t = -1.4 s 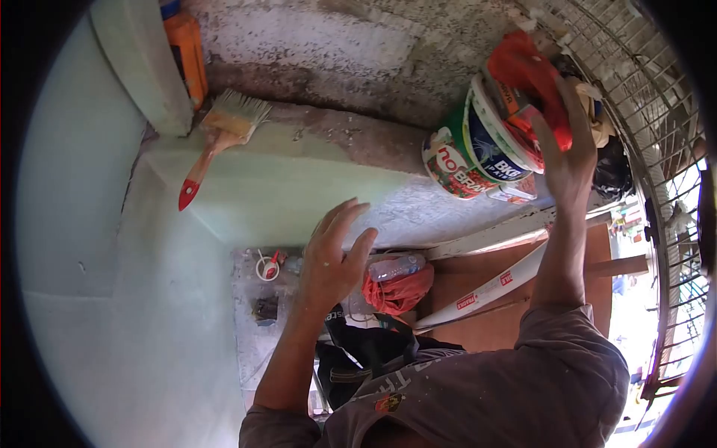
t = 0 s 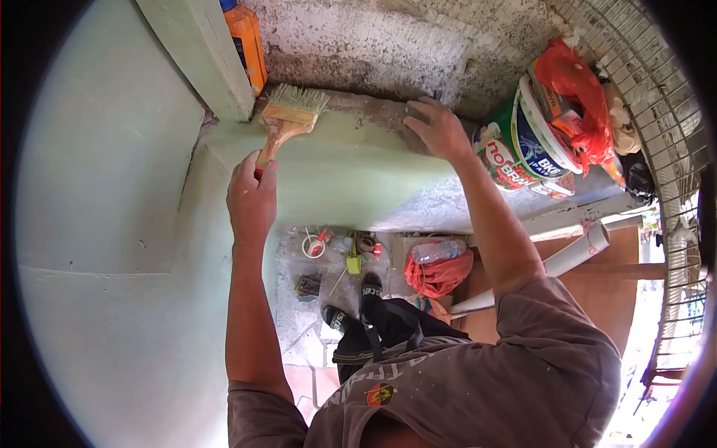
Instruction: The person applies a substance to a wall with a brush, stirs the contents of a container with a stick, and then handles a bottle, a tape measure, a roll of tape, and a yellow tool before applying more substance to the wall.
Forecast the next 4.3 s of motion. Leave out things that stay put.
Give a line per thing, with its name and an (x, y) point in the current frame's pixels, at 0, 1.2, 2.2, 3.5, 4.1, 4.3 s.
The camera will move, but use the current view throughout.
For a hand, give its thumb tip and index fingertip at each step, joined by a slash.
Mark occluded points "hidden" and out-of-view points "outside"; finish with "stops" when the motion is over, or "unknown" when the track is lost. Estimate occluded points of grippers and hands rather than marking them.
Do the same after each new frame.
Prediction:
wide paintbrush with red-tipped wooden handle: (285, 123) (314, 64) (324, 60) (418, 80) (450, 95) (450, 96)
left hand: (272, 163)/(261, 157) (344, 166)/(327, 135) (346, 172)/(333, 151) (332, 130)/(325, 110) (353, 152)/(348, 129) (361, 165)/(355, 142)
right hand: (411, 119)/(415, 102) (293, 79)/(296, 71) (308, 80)/(313, 70) (405, 90)/(404, 77) (434, 100)/(438, 89) (436, 100)/(440, 88)

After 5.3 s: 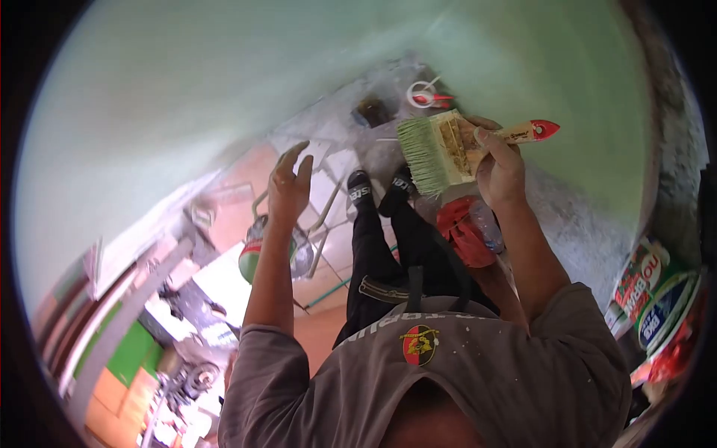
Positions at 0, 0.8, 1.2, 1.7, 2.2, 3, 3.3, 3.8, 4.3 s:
wide paintbrush with red-tipped wooden handle: (465, 146) (273, 250) (238, 283) (255, 287) (256, 287) (262, 266) (261, 276) (570, 138) hidden
left hand: (308, 159)/(305, 144) (227, 274)/(241, 268) (238, 278)/(248, 264) (240, 281)/(247, 265) (241, 278)/(247, 263) (242, 277)/(247, 263) (238, 276)/(242, 265) (225, 254)/(219, 238) (343, 171)/(343, 139)
right hand: (482, 132)/(465, 119) (270, 246)/(267, 235) (242, 287)/(231, 280) (258, 288)/(253, 284) (258, 291)/(252, 286) (260, 254)/(260, 252) (264, 257)/(258, 255) (623, 156)/(587, 90) unknown

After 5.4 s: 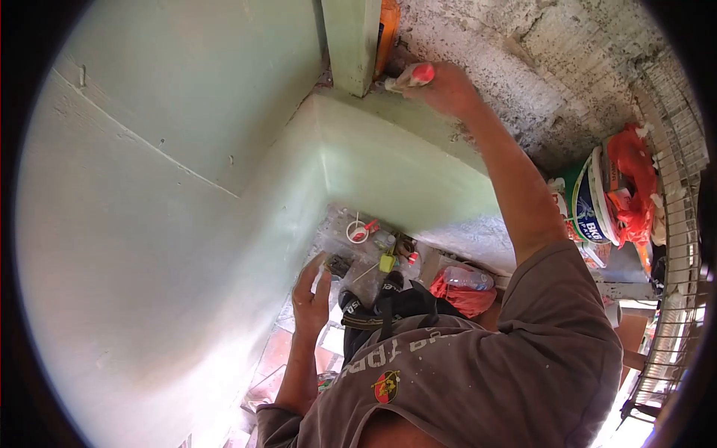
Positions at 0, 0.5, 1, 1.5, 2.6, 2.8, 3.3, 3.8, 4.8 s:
wide paintbrush with red-tipped wooden handle: (407, 80) (405, 77) (405, 81) (430, 86) (498, 118) (503, 138) (504, 136) (481, 114) (474, 91)
left hand: (326, 275)/(322, 256) (319, 283)/(314, 265) (323, 289)/(318, 270) (330, 293)/(326, 274) (429, 156)/(422, 140) (426, 158)/(417, 142) (386, 134)/(373, 133) (384, 128)/(367, 125) (383, 134)/(371, 127)
right hand: (407, 91)/(405, 80) (407, 91)/(405, 79) (403, 93)/(400, 84) (425, 98)/(428, 87) (489, 131)/(490, 124) (491, 142)/(492, 133) (500, 134)/(502, 125) (480, 108)/(477, 103) (471, 82)/(467, 82)

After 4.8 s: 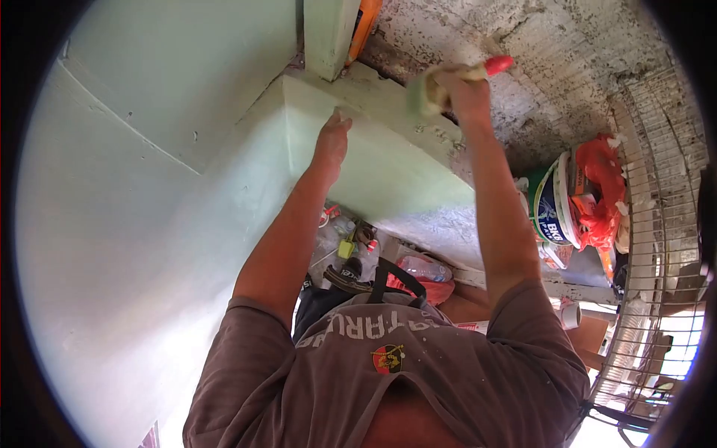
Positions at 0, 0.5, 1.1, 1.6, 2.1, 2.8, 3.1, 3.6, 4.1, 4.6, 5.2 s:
wide paintbrush with red-tipped wooden handle: (445, 85) (384, 71) (433, 96) (410, 72) (491, 133) (491, 134) (502, 146) (502, 158) (503, 167) (501, 181) (513, 181)
right hand: (443, 75)/(439, 75) (391, 59)/(391, 57) (430, 86)/(432, 89) (405, 68)/(408, 69) (479, 126)/(484, 124) (484, 131)/(487, 130) (496, 140)/(498, 138) (498, 149)/(503, 151) (500, 157)/(504, 160) (499, 171)/(501, 176) (508, 173)/(510, 172)

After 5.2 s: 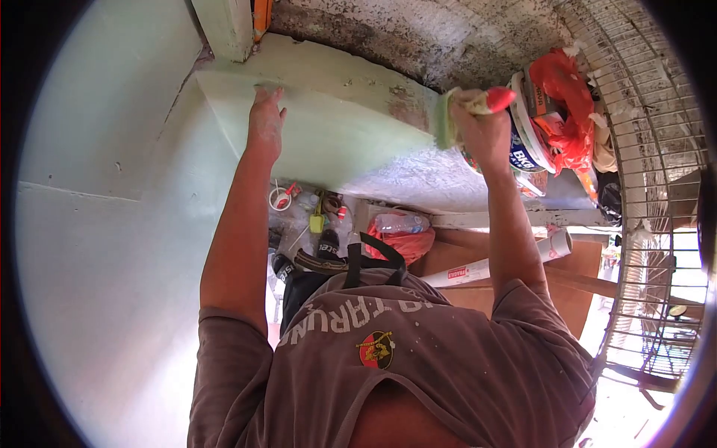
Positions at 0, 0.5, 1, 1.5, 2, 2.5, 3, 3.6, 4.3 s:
wide paintbrush with red-tipped wooden handle: (462, 112) (424, 95) (404, 81) (393, 77) (427, 83) (439, 86) (433, 70) (448, 87) (352, 45)
right hand: (454, 105)/(456, 104) (418, 87)/(419, 89) (401, 74)/(399, 72) (388, 74)/(387, 73) (412, 71)/(420, 72) (431, 80)/(434, 79) (423, 65)/(432, 67) (438, 79)/(448, 85) (342, 41)/(348, 44)

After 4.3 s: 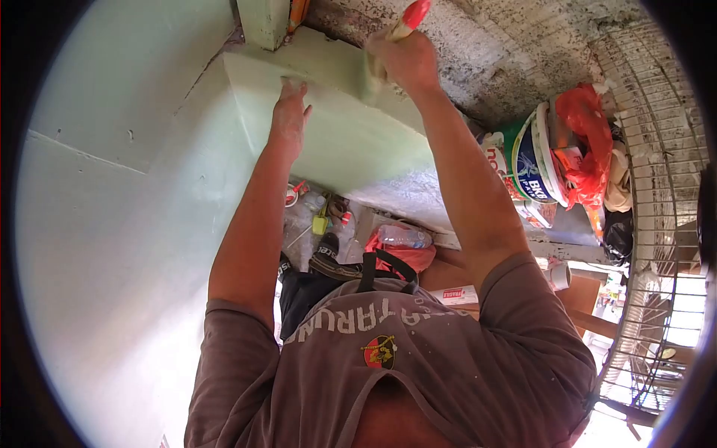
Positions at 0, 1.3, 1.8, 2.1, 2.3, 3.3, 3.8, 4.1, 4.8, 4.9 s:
wide paintbrush with red-tipped wooden handle: (387, 52) (422, 80) (424, 86) (400, 68) (353, 24) (438, 92) (356, 46) (466, 116) (375, 56) (424, 86)
left hand: (303, 90)/(287, 80) (282, 102)/(290, 80) (291, 93)/(297, 84) (300, 92)/(317, 89) (341, 117)/(380, 135) (181, 382)/(386, 410) (173, 441)/outside (115, 252)/(218, 231) (244, 152)/(286, 151) (244, 150)/(283, 149)
right hand: (378, 45)/(382, 50) (410, 68)/(418, 74) (421, 76)/(421, 75) (393, 58)/(401, 58) (349, 20)/(350, 18) (434, 80)/(434, 80) (357, 38)/(359, 34) (464, 105)/(467, 105) (376, 45)/(375, 43) (424, 75)/(422, 72)

